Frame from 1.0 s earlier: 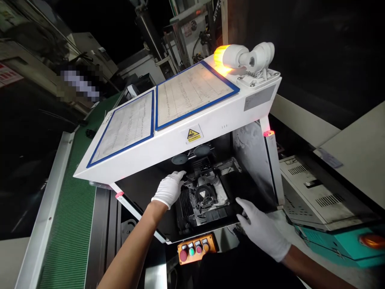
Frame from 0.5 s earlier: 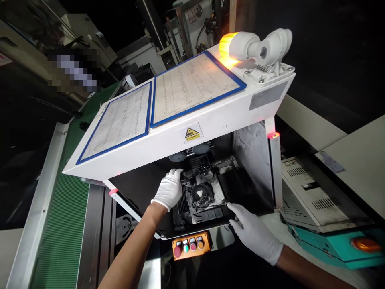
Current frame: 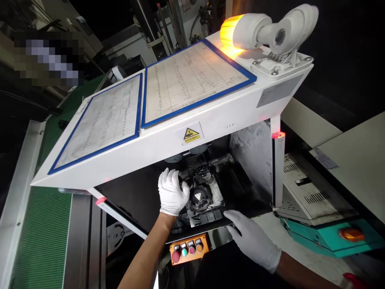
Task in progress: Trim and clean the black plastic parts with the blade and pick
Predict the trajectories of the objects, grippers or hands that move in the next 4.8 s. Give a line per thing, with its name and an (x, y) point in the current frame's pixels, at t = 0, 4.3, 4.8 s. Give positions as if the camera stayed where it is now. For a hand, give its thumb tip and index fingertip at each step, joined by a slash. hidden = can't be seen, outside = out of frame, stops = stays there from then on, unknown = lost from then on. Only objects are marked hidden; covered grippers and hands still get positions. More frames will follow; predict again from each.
left hand: (182, 183)/(178, 171) outside unknown
right hand: (230, 224)/(222, 212) outside outside

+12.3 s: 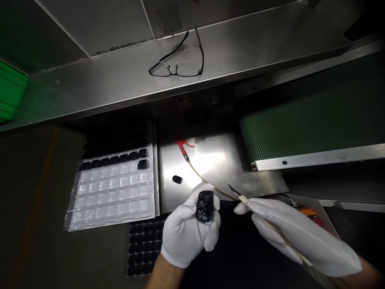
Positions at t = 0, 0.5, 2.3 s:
black plastic part: (205, 206) (203, 199) (208, 206)
slim trimming blade: (242, 198) (230, 173) (220, 167)
left hand: (196, 207)/(210, 190) (201, 200)/(207, 185) (177, 202)/(204, 186)
right hand: (249, 198)/(238, 215) (227, 177)/(228, 181) (214, 201)/(214, 215)

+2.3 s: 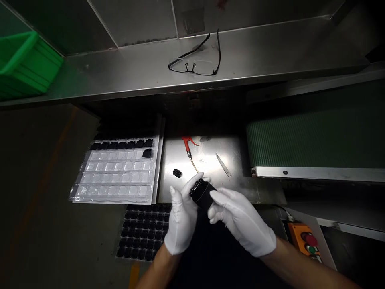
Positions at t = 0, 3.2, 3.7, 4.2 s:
black plastic part: (203, 194) (186, 189) (181, 198) (198, 214)
red air blow gun: (188, 144) hidden hidden (211, 173)
left hand: (175, 185)/(202, 177) (204, 213)/(206, 201) (175, 175)/(200, 188) (192, 181)/(216, 225)

